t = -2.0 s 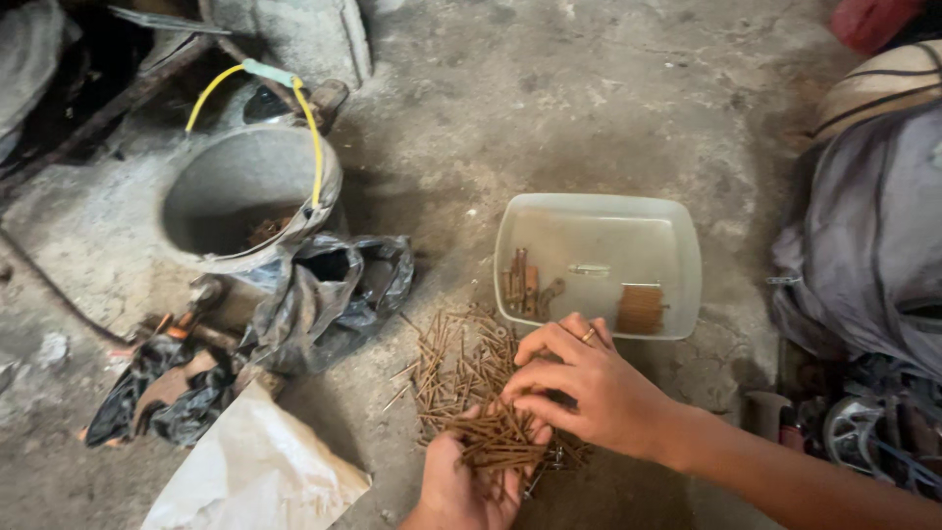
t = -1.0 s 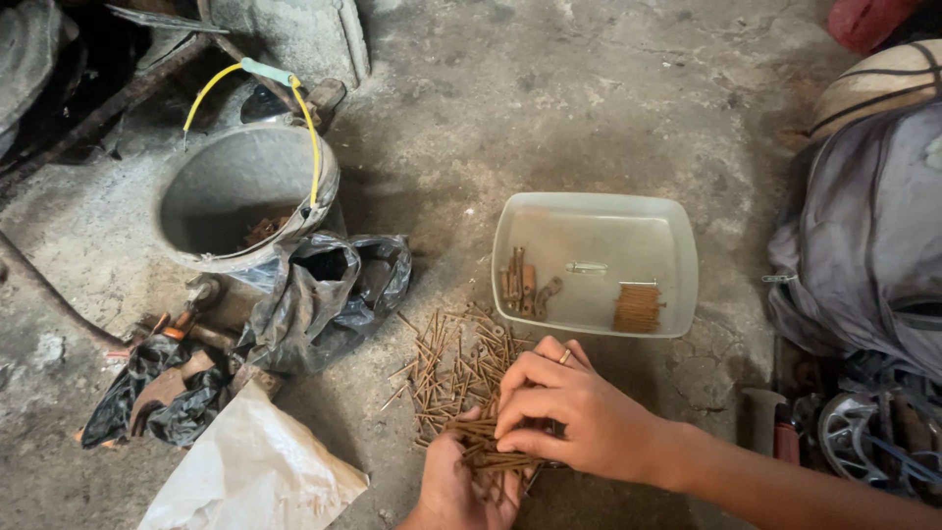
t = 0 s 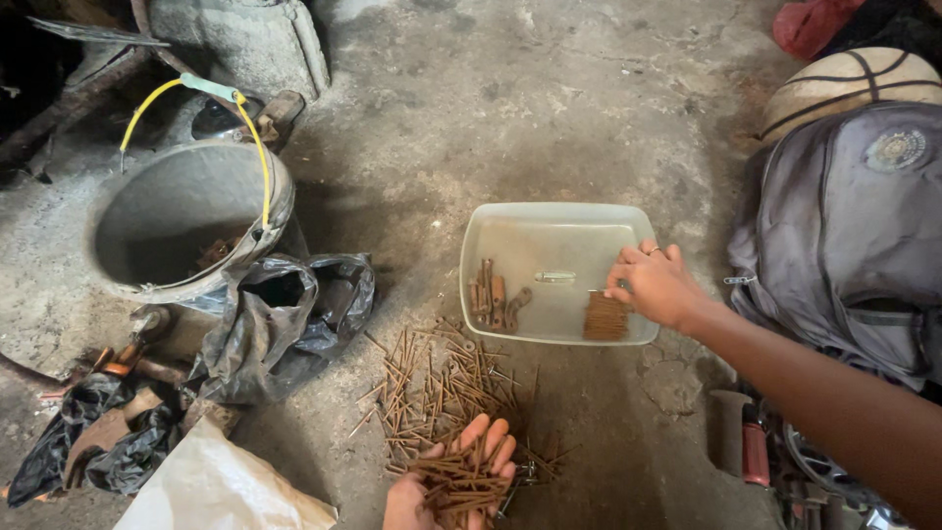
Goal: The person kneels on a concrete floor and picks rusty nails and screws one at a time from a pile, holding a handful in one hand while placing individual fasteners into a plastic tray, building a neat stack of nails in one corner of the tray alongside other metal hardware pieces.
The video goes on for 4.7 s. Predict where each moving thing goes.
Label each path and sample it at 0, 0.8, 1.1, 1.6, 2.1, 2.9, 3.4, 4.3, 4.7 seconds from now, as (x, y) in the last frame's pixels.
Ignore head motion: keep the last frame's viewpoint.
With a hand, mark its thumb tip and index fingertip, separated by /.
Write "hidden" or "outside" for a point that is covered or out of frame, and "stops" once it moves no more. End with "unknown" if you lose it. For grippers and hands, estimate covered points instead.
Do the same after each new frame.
right hand: (610, 297)/(613, 290) (609, 291)/(612, 282) (618, 292)/(617, 285) (617, 302)/(602, 292) (616, 300)/(603, 294) (612, 302)/(604, 297) (616, 304)/(604, 293) (574, 302)/(567, 291) (477, 468)/(485, 447)

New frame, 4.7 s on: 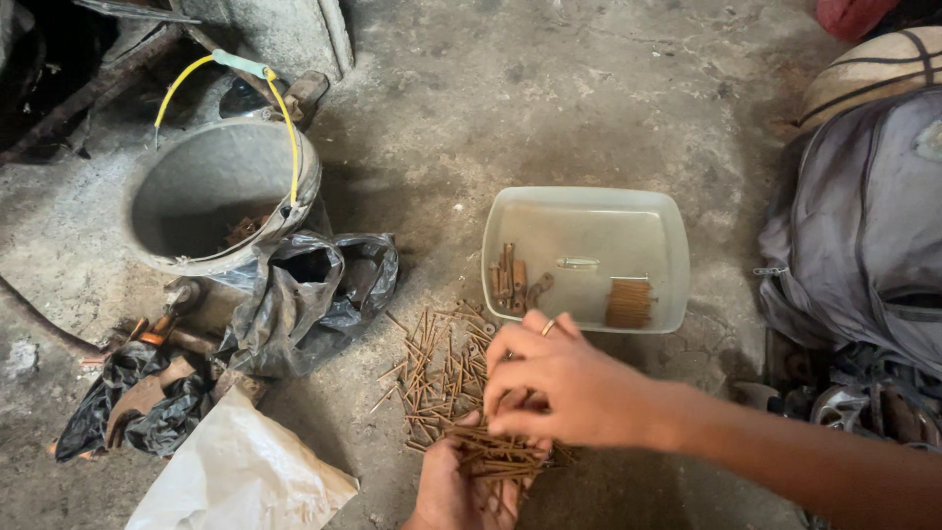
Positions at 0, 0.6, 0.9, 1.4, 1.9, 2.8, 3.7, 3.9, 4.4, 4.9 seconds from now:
single rusty nail: hidden hidden (475, 441) (589, 275) (620, 275) hidden hidden hidden hidden hidden
single rusty nail: hidden hidden hidden hidden hidden hidden hidden (475, 440) (596, 285) (624, 283)
left hand: (473, 412)/(521, 401) (475, 415)/(506, 406) (471, 419)/(503, 405) (475, 409)/(517, 390) (468, 413)/(511, 393) (477, 409)/(521, 388) (474, 429)/(511, 423) (477, 424)/(517, 419) (477, 419)/(523, 402) (471, 419)/(516, 402)
right hand: (499, 434)/(507, 416) (487, 449)/(497, 431) (486, 455)/(497, 437) (589, 280)/(592, 276) (626, 277)/(629, 274) (554, 315)/(548, 306) (483, 452)/(497, 434) (483, 452)/(494, 436) (594, 290)/(599, 285) (630, 290)/(633, 284)

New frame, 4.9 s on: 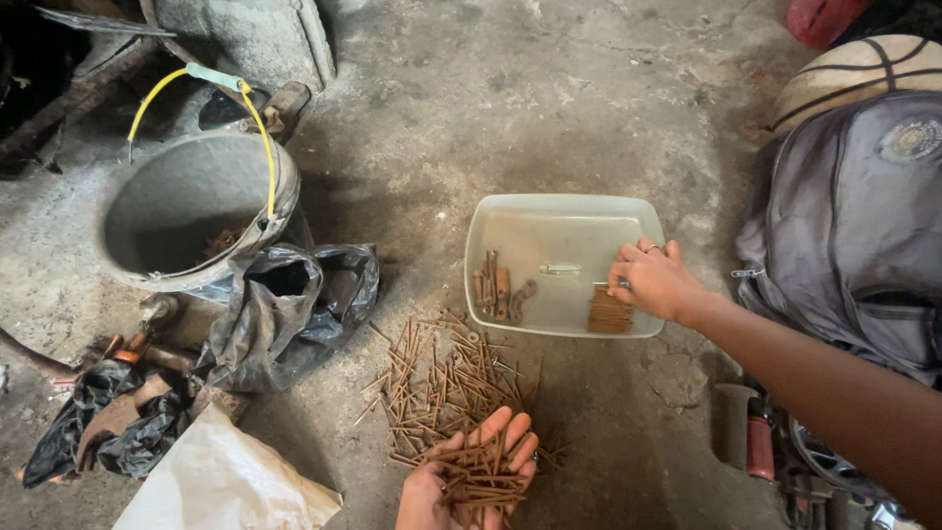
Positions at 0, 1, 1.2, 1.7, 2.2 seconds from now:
single rusty nail: hidden hidden hidden (471, 460) (514, 391)
right hand: (616, 298)/(618, 292) (510, 362)/(507, 349) (491, 429)/(495, 416) (484, 471)/(491, 461) (522, 392)/(529, 381)

